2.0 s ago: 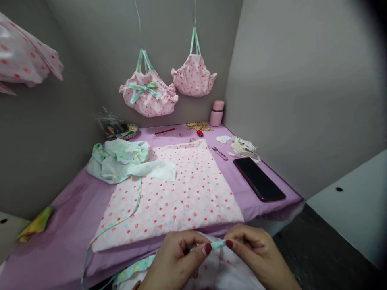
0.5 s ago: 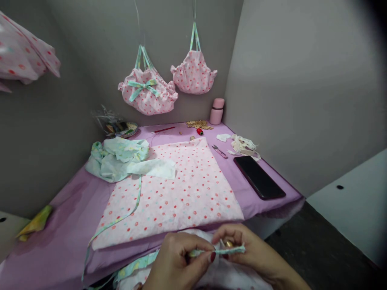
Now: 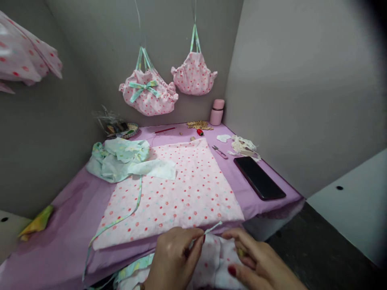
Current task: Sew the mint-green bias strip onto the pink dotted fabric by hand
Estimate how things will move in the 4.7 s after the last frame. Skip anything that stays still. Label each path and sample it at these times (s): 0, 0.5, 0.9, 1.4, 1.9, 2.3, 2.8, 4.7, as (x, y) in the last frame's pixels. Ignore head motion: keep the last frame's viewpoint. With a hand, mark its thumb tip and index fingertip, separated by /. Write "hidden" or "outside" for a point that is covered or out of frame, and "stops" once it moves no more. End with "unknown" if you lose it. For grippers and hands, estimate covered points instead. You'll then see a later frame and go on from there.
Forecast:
mint-green bias strip: (207, 232) (208, 234) (210, 237) (210, 235) (209, 235) (209, 235) (210, 239) (206, 237)
sewing needle with thread: hidden hidden (215, 238) (211, 241) (210, 240) (210, 240) (209, 236) (202, 219)
left hand: (199, 239)/(205, 237) (202, 237)/(209, 240) (205, 237)/(210, 243) (205, 238)/(210, 241) (204, 237)/(211, 239) (204, 237)/(210, 236) (203, 240)/(213, 241) (202, 226)/(201, 232)
right hand: (230, 263)/(222, 245) (221, 246)/(212, 245) (220, 240)/(217, 253) (221, 249)/(209, 249) (221, 249)/(207, 249) (221, 247)/(205, 241) (221, 249)/(207, 230) (227, 229)/(219, 223)

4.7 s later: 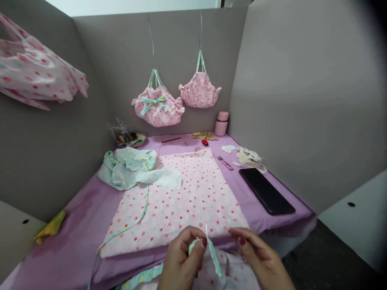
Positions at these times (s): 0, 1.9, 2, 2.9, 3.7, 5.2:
mint-green bias strip: (212, 250) (215, 260) (218, 261) (213, 273) (221, 252) (221, 251)
sewing needle with thread: (207, 230) (204, 262) hidden hidden hidden hidden
left hand: (207, 237)/(206, 244) (212, 250)/(208, 261) (215, 251)/(211, 263) (220, 255)/(215, 268) (216, 249)/(218, 255) (209, 254)/(213, 262)
right hand: (232, 242)/(224, 236) (291, 239)/(293, 242) (275, 240)/(270, 232) (241, 225)/(244, 237) (232, 256)/(225, 263) (233, 254)/(227, 258)

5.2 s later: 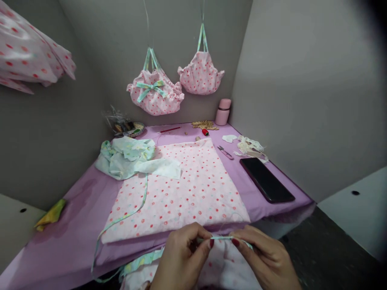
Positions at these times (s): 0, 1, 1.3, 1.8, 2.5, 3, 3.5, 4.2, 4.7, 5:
mint-green bias strip: (221, 238) (221, 239) (220, 237) (211, 241) (216, 238) (216, 236) (213, 242) (223, 241) (222, 236) (216, 232)
left hand: (209, 240)/(212, 247) (212, 242)/(216, 244) (207, 240)/(214, 242) (205, 243)/(212, 245) (211, 243)/(210, 246) (212, 232)/(212, 241) (220, 244)/(218, 241) (212, 243)/(219, 247) (208, 237)/(214, 243) (205, 238)/(212, 240)
right hand: (233, 241)/(227, 244) (228, 237)/(226, 244) (234, 234)/(230, 233) (218, 243)/(211, 243) (221, 242)/(213, 230) (232, 239)/(221, 239) (232, 242)/(220, 241) (234, 232)/(228, 225) (238, 230)/(246, 251) (230, 253)/(225, 239)

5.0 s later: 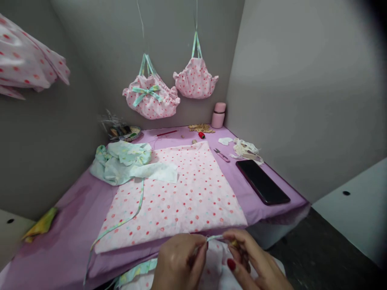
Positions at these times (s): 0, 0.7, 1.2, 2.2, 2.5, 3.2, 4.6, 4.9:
mint-green bias strip: (212, 238) (211, 242) (211, 242) (210, 244) (208, 242) (219, 254) (197, 227) (210, 234)
sewing needle with thread: hidden (212, 249) (213, 248) (211, 245) (211, 246) (216, 245) (178, 238) (190, 243)
left hand: (201, 244)/(209, 246) (209, 245)/(216, 246) (209, 246)/(217, 244) (203, 247)/(213, 249) (202, 249)/(211, 253) (212, 251)/(218, 257) (188, 232)/(187, 237) (199, 237)/(198, 243)
right hand: (227, 259)/(222, 244) (221, 254)/(208, 255) (223, 256)/(207, 249) (221, 255)/(207, 240) (218, 254)/(207, 238) (217, 238)/(218, 251) (242, 217)/(241, 225) (242, 228)/(238, 216)

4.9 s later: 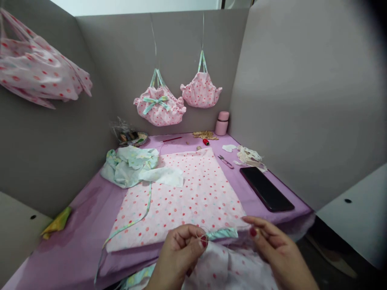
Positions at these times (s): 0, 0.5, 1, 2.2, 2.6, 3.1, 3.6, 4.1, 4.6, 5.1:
mint-green bias strip: (218, 234) (207, 226) (200, 220) (213, 232) (218, 240) (217, 242) (219, 243) (220, 246) (213, 240) (213, 240)
sewing needle with thread: (200, 242) hidden hidden hidden hidden hidden hidden hidden hidden (214, 245)
left hand: (209, 235)/(207, 243) (203, 228)/(203, 233) (195, 220)/(194, 225) (209, 231)/(206, 239) (214, 239)/(214, 247) (212, 242)/(214, 249) (217, 241)/(217, 254) (217, 245)/(216, 258) (209, 244)/(215, 249) (210, 243)/(215, 247)
right hand: (248, 231)/(244, 220) (248, 265)/(243, 276) (241, 240)/(234, 233) (270, 220)/(271, 206) (216, 234)/(225, 250) (223, 242)/(220, 239) (224, 234)/(222, 241) (222, 233)/(230, 243) (226, 246)/(224, 241) (220, 251)/(207, 252)

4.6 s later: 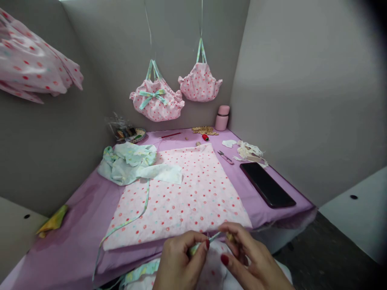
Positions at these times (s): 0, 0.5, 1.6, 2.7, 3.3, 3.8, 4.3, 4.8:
mint-green bias strip: (212, 238) (212, 238) (211, 243) (215, 238) (227, 267) (223, 260) (192, 243) (213, 247)
sewing needle with thread: hidden (212, 244) (211, 243) (209, 242) (219, 255) (239, 220) hidden hidden
left hand: (208, 243)/(213, 248) (208, 241)/(214, 245) (203, 245)/(210, 248) (206, 248)/(214, 249) (214, 255)/(221, 266) (219, 255)/(220, 261) (190, 235)/(187, 242) (207, 245)/(208, 256)
right hand: (225, 245)/(223, 239) (219, 249)/(205, 251) (221, 251)/(206, 251) (233, 234)/(226, 221) (216, 245)/(214, 253) (239, 219)/(239, 223) (292, 219)/(298, 224) (227, 231)/(231, 245)

